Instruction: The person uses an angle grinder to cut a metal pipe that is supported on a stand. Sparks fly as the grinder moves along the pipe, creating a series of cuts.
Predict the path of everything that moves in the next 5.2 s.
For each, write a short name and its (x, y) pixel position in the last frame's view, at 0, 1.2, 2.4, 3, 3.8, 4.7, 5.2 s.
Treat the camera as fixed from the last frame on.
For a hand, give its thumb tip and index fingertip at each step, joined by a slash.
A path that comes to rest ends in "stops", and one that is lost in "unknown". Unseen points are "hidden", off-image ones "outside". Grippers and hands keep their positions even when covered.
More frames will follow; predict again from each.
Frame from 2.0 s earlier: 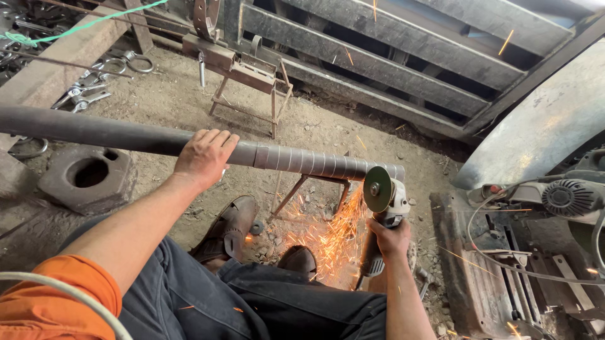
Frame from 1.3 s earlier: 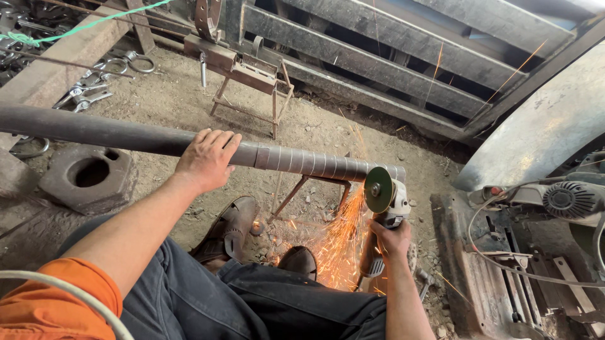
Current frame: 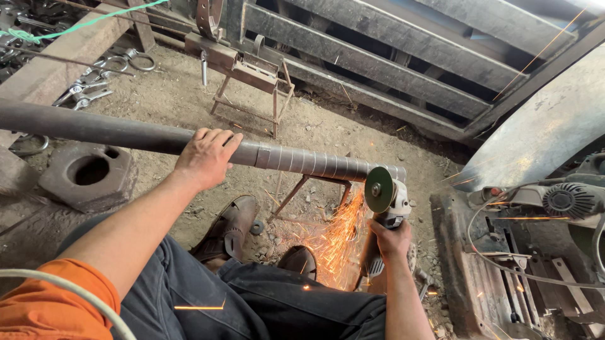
angle grinder with green disc: (387, 210) (387, 210) (386, 210) (404, 220) (416, 230) (407, 227) (406, 223)
long metal pipe with white marks: (245, 153) (246, 153) (245, 153) (242, 153) (249, 156) (244, 155) (258, 153)
left hand: (230, 164)/(239, 133) (231, 162)/(237, 136) (219, 152)/(235, 135) (217, 153)/(235, 135) (224, 178)/(239, 145) (205, 153)/(217, 134) (226, 162)/(236, 133)
right hand: (370, 221)/(385, 217) (370, 221)/(382, 215) (370, 222)/(381, 217) (385, 223)/(397, 216) (397, 231)/(413, 233) (388, 230)/(403, 233) (387, 227)/(401, 227)

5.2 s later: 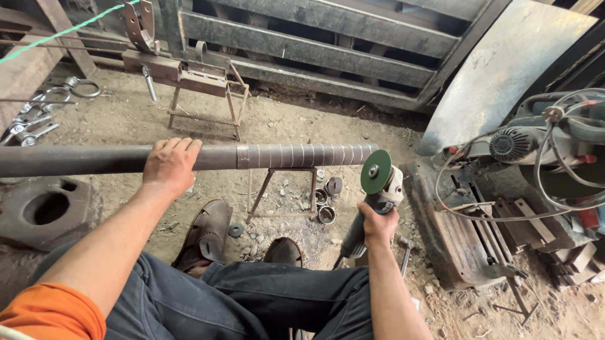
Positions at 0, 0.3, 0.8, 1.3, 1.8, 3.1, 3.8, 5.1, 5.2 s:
angle grinder with green disc: (377, 195) (371, 193) (360, 193) stops
right hand: (361, 203)/(374, 201) (357, 205)/(369, 198) (346, 206)/(360, 200) stops

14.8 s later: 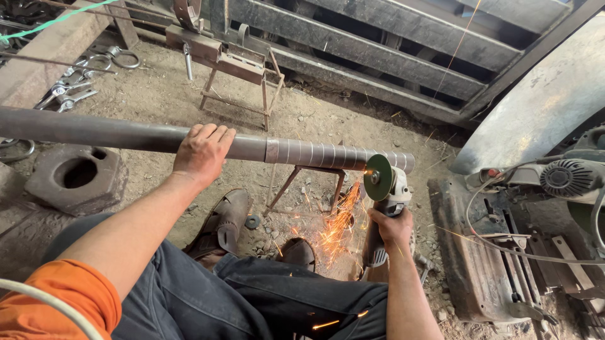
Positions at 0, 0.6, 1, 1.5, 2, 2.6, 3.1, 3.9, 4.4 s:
left hand: (219, 148)/(230, 129) (225, 163)/(229, 135) (217, 149)/(230, 132) (219, 143)/(231, 128) (216, 149)/(230, 130) (227, 162)/(234, 133) (225, 157)/(234, 130) (221, 151)/(232, 130) (227, 162)/(232, 134)

